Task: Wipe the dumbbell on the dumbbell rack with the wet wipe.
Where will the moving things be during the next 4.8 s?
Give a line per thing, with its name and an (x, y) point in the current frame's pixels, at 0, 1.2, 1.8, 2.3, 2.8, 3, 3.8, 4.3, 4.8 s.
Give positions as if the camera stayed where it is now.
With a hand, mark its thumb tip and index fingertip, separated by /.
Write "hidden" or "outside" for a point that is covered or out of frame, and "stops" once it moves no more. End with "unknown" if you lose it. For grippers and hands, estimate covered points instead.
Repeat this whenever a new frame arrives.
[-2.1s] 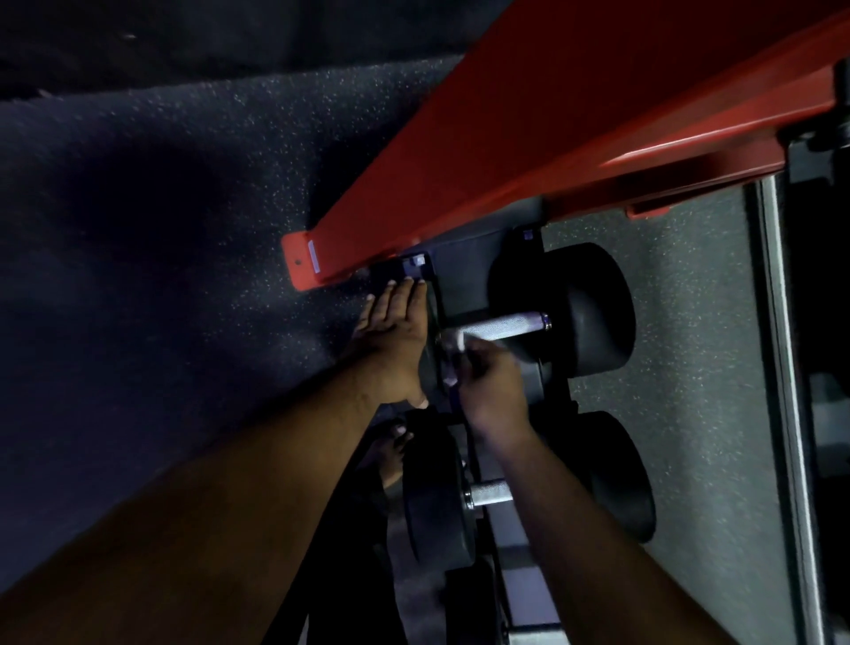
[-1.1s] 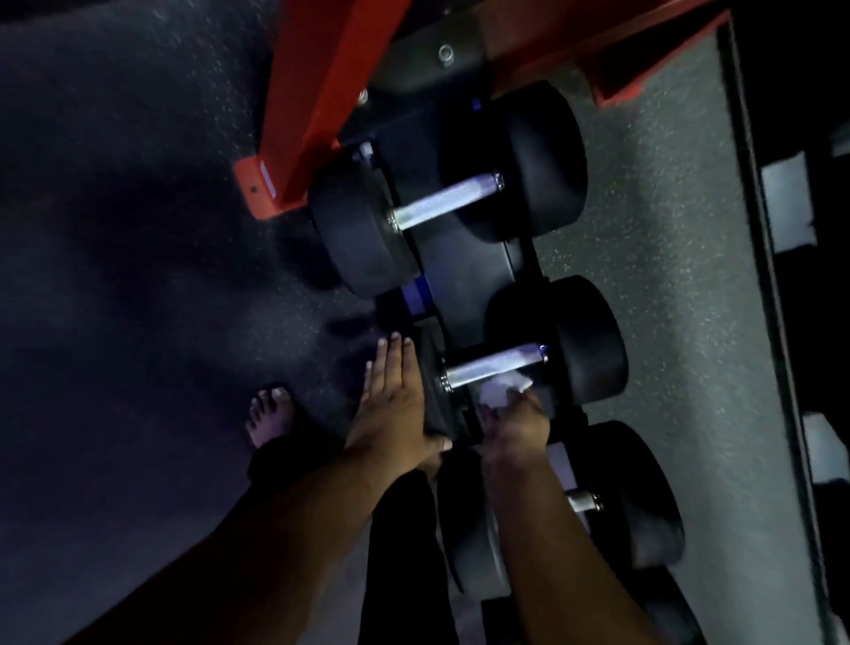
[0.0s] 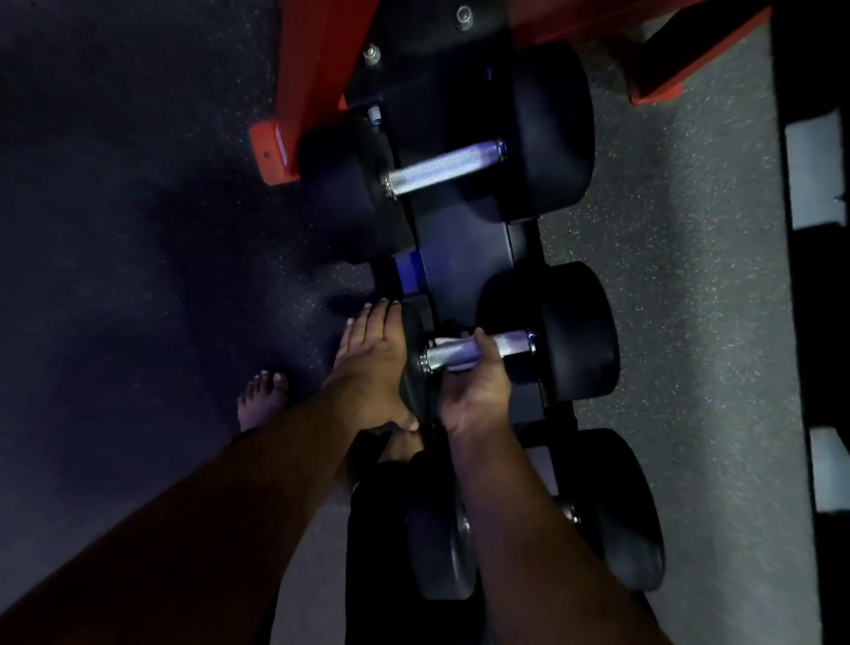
white wet wipe: (456, 352) hidden (463, 355) (461, 359) (459, 348) (459, 344) (493, 349) (477, 345) (462, 351)
right hand: (466, 323)/(458, 332) (452, 368)/(451, 350) (448, 389)/(478, 346) (451, 405)/(472, 347) (436, 352)/(430, 335) (444, 382)/(432, 350) (505, 333)/(500, 332) (488, 331)/(476, 334) (479, 328)/(481, 331)

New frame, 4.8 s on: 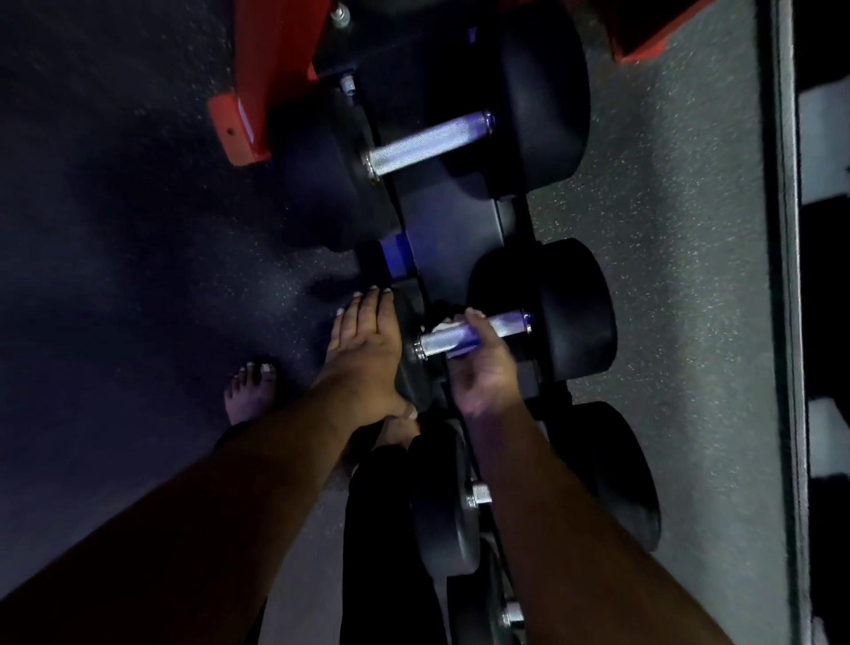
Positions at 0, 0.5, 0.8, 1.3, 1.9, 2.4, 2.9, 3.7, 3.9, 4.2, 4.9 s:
white wet wipe: (457, 336) (429, 360) (413, 328) (482, 345) (442, 359) (436, 329) (437, 337) (453, 336) (437, 366) (502, 324) (539, 527)
left hand: (419, 416)/(381, 288) (414, 410)/(379, 286) (414, 414)/(379, 287) (415, 415)/(379, 286) (417, 413)/(380, 288) (418, 413)/(380, 287) (416, 411)/(380, 286) (416, 411)/(382, 286) (416, 412)/(380, 288) (417, 416)/(382, 294) (485, 582)/(440, 466)
right hand: (473, 311)/(475, 315) (429, 358)/(422, 354) (427, 352)/(420, 319) (470, 341)/(467, 334) (441, 347)/(427, 370) (446, 378)/(432, 330) (438, 385)/(425, 355) (464, 321)/(454, 326) (435, 362)/(423, 369) (465, 353)/(471, 307) (547, 527)/(540, 514)

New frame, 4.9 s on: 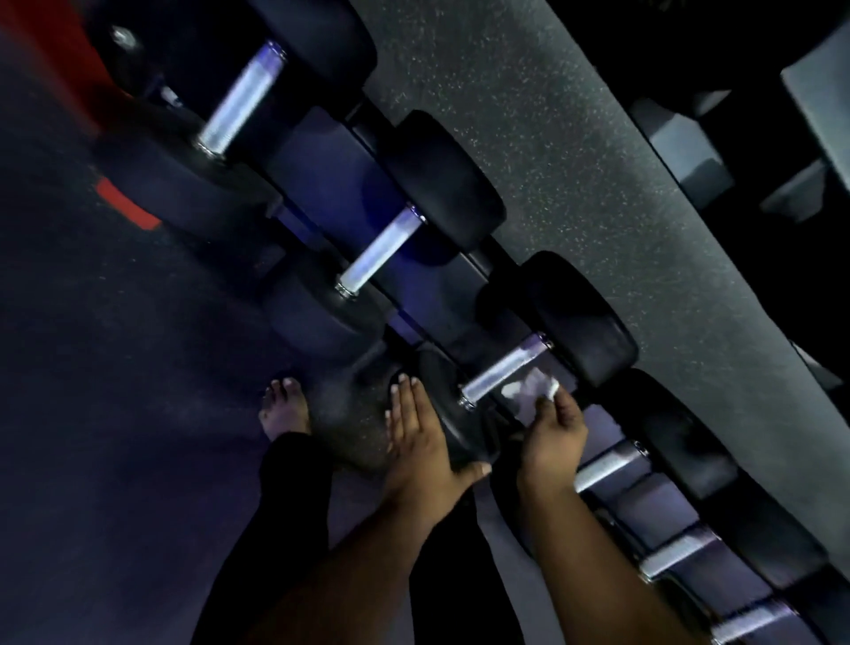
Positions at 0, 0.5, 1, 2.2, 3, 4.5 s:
white wet wipe: (530, 392) (511, 362) (506, 360) (492, 382) (480, 378) hidden
left hand: (494, 460)/(408, 379) (493, 465)/(409, 365) (477, 467)/(408, 361) stops
right hand: (538, 389)/(525, 380) (510, 339)/(515, 341) (506, 335)/(509, 343) (459, 381)/(450, 387) (497, 418)/(478, 383) (520, 433)/(492, 415)

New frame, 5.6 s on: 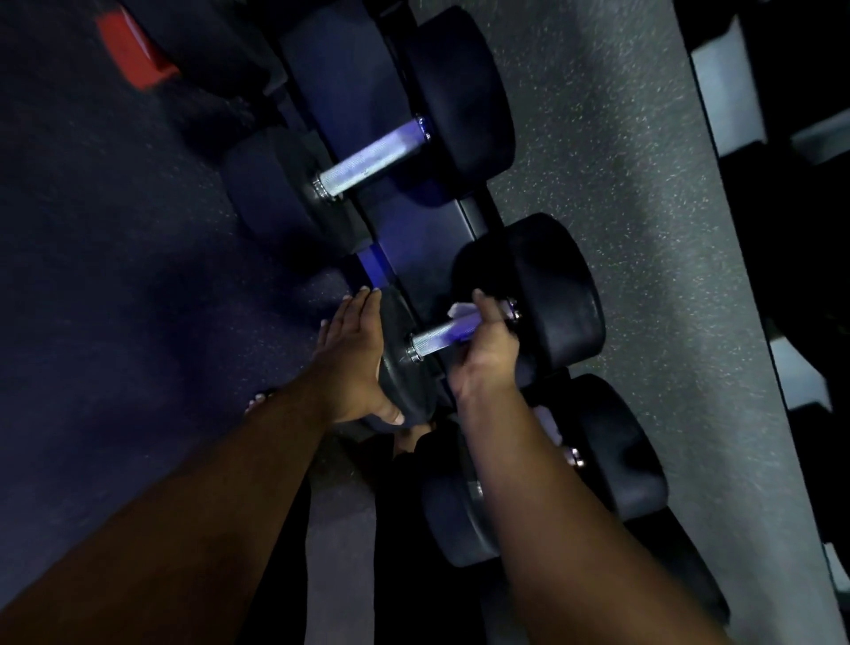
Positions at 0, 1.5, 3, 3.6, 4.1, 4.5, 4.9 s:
white wet wipe: (466, 317) (439, 334) (442, 328) (443, 334) (443, 339) (438, 333) (432, 327)
right hand: (453, 309)/(455, 313) (455, 310)/(444, 315) (444, 387)/(430, 338) (420, 341)/(428, 322) (439, 371)/(450, 316) (465, 353)/(451, 317) (436, 373)/(417, 348)

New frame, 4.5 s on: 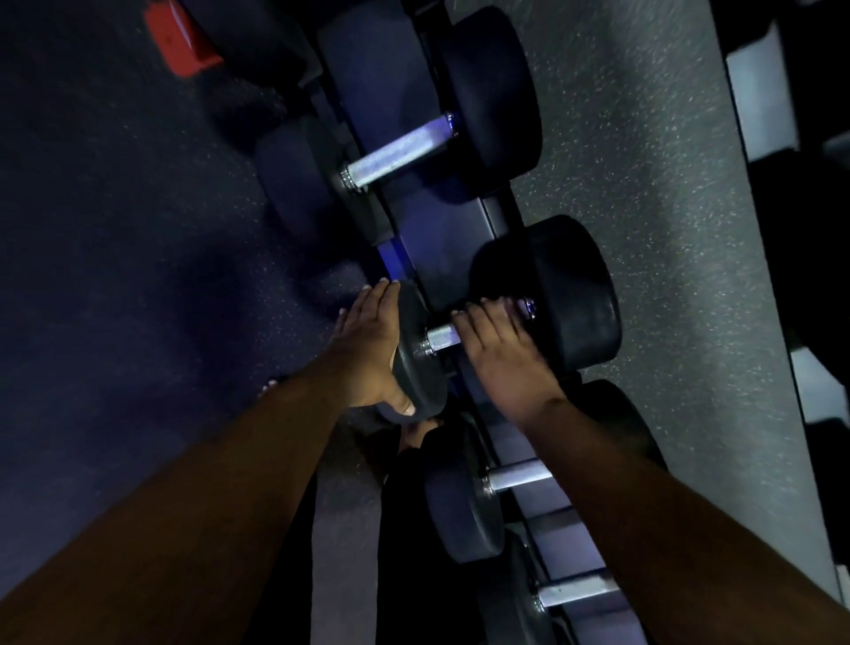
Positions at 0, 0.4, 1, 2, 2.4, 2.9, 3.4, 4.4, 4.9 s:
white wet wipe: (452, 328) (447, 322) (531, 500) (550, 466) (548, 468) (542, 472) (524, 467) (496, 507) hidden
left hand: (414, 412)/(390, 279) (411, 411)/(387, 278) (427, 462)/(405, 364) (484, 562)/(443, 441) stops
right hand: (478, 350)/(467, 313) (449, 368)/(431, 342) (537, 503)/(540, 488) (553, 450)/(555, 453) (554, 453)/(549, 452) (540, 446)/(538, 445) (518, 445)/(523, 450) (504, 521)/(492, 488) (501, 474)/(494, 448)

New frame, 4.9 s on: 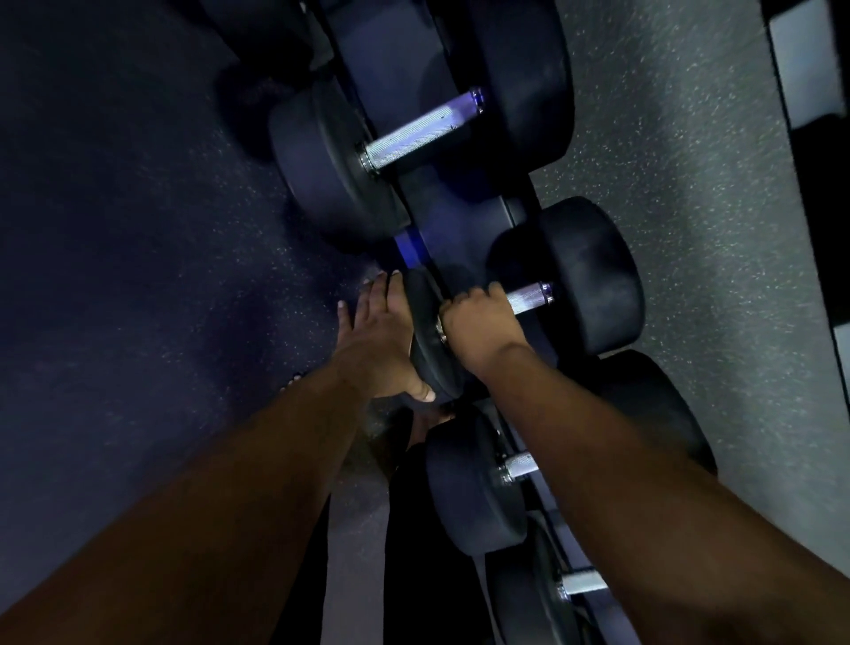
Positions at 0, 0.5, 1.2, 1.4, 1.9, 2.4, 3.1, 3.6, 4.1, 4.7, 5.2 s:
white wet wipe: hidden hidden (480, 312) (480, 316) (494, 361) (506, 303) (503, 308) (491, 305) (460, 346) (509, 301) hidden
right hand: (457, 317)/(453, 300) (454, 337)/(469, 318) (470, 336)/(495, 300) (495, 336)/(485, 294) (501, 364)/(488, 344) (521, 272)/(519, 286) (489, 284)/(489, 286) (484, 284)/(490, 292) (452, 339)/(440, 350) (471, 341)/(474, 293) (464, 331)/(454, 297)

